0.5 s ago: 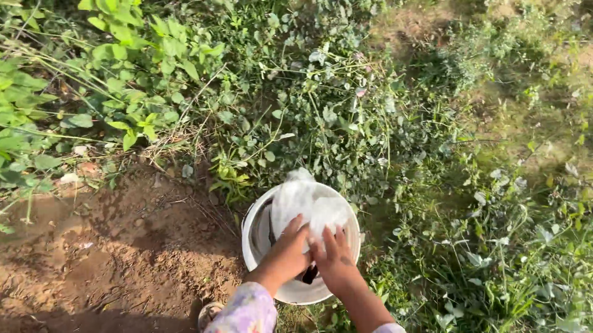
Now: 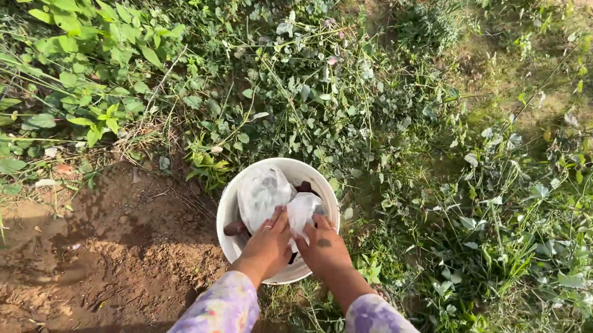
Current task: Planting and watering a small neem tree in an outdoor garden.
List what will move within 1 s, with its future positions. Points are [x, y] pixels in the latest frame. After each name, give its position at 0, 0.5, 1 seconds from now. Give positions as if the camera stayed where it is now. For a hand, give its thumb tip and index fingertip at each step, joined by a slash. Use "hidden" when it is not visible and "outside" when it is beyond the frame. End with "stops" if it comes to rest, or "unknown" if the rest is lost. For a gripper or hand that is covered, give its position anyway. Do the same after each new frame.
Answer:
white plastic bucket: [278, 221] [273, 218] [350, 196]
translucent white plastic bag: [278, 203] [276, 211] [354, 203]
left hand: [286, 250]/[285, 220] [237, 220]/[192, 197] [271, 203]/[262, 202]
right hand: [298, 241]/[302, 230] [319, 240]/[322, 227] [440, 232]/[434, 217]

